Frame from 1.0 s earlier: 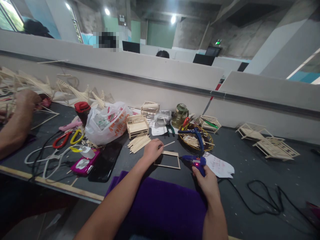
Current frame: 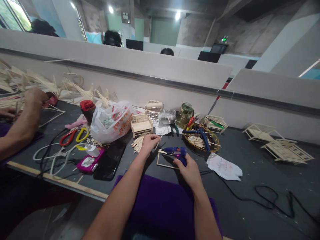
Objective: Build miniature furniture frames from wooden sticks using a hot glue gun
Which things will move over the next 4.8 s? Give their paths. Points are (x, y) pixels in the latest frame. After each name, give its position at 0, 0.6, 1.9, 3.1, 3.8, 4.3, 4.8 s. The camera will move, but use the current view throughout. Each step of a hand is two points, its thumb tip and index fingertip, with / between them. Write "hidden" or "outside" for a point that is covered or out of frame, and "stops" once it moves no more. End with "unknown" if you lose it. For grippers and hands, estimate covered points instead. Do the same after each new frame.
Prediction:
blue hot glue gun: (178, 153) (174, 155) (173, 154) (176, 155) (240, 168) (226, 163) (232, 172)
thin wooden stick: (158, 142) (160, 143) (161, 142) (161, 142) (172, 156) stops
left hand: (161, 139)/(161, 140) (162, 141)/(162, 141) (162, 141)/(162, 142) (162, 141)/(162, 142) (168, 153)/(168, 155) stops
right hand: (177, 160)/(177, 153) (174, 160)/(176, 153) (174, 160)/(176, 153) (176, 160)/(178, 153) (232, 169)/(235, 177) (221, 165)/(222, 164) (193, 158)/(191, 157)

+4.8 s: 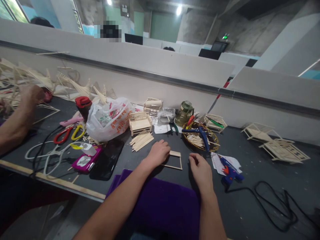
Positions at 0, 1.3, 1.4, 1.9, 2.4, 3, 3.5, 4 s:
left hand: (169, 153)/(168, 154) (155, 149)/(157, 149) (155, 149)/(157, 149) (156, 150)/(158, 149) (155, 149)/(156, 148) (157, 150)/(156, 151) stops
right hand: (192, 158)/(190, 156) (183, 160)/(177, 156) (183, 160)/(177, 156) (183, 161)/(176, 156) (190, 160)/(185, 157) (188, 160)/(182, 157) stops

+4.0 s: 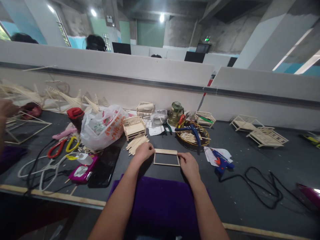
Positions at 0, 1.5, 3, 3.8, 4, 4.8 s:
blue hot glue gun: (223, 163) (223, 163) (223, 163) (221, 159) (222, 160) (238, 153)
left hand: (154, 151)/(153, 152) (150, 142)/(153, 141) (148, 142)/(149, 143) (153, 139)/(154, 140) (153, 139)/(154, 140) (154, 141)/(155, 142)
right hand: (183, 157)/(177, 155) (187, 154)/(184, 150) (187, 153)/(186, 150) (224, 159)/(234, 166) (220, 160)/(234, 168) (224, 153)/(227, 153)

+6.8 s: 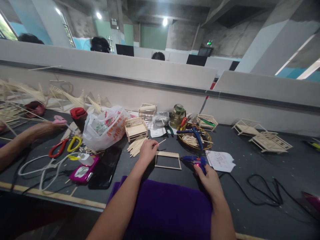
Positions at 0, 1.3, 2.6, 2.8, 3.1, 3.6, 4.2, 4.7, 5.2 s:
blue hot glue gun: (197, 161) (191, 158) (169, 156) (169, 156) (169, 156) (169, 157) (219, 158) (230, 168) (225, 166)
thin wooden stick: (159, 143) (157, 140) (154, 141) (154, 141) (154, 141) (155, 141) (169, 155) (173, 157) (174, 157)
left hand: (157, 145)/(159, 146) (155, 143)/(156, 144) (155, 141)/(156, 143) (155, 141)/(156, 143) (155, 141)/(156, 143) (156, 142)/(156, 143) (166, 154)/(167, 155) (170, 158)/(170, 160) (170, 158)/(168, 159)
right hand: (196, 165)/(196, 165) (188, 162)/(188, 162) (170, 160)/(171, 156) (170, 160)/(171, 156) (170, 160)/(171, 156) (170, 161)/(171, 157) (213, 162)/(215, 167) (230, 168)/(232, 168) (215, 169)/(221, 164)

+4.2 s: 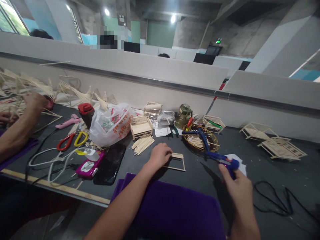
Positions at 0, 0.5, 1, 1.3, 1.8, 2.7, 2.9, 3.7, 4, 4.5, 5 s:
blue hot glue gun: (226, 162) (237, 173) (233, 171) (234, 176) (234, 176) (234, 176) (234, 176) (234, 176) (234, 176) (234, 176) (233, 172)
thin wooden stick: hidden hidden hidden hidden hidden hidden hidden hidden (150, 143) (155, 141) (158, 147)
left hand: (171, 154)/(172, 155) (174, 158)/(174, 160) (174, 158)/(173, 159) (174, 156)/(173, 157) (155, 148)/(157, 148) (158, 150)/(159, 151) (158, 149)/(160, 150) (149, 148)/(149, 148) (149, 146)/(148, 146) (155, 143)/(154, 146) (165, 143)/(163, 143)
right hand: (220, 166)/(222, 170) (237, 173)/(239, 173) (222, 173)/(228, 168) (196, 162)/(194, 156) (185, 164)/(182, 159) (173, 164)/(172, 155) (171, 165)/(170, 156) (190, 163)/(185, 157) (191, 163)/(186, 157) (200, 162)/(197, 156) (233, 171)/(235, 184)

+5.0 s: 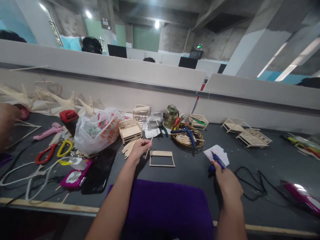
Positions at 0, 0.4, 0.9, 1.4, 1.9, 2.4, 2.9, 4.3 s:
blue hot glue gun: (217, 163) (217, 163) (219, 164) (222, 155) (177, 157) (164, 158) stops
right hand: (217, 163)/(220, 174) (215, 166)/(219, 174) (217, 171)/(221, 175) (217, 163)/(218, 161) (173, 162)/(171, 163) (163, 161)/(163, 161) stops

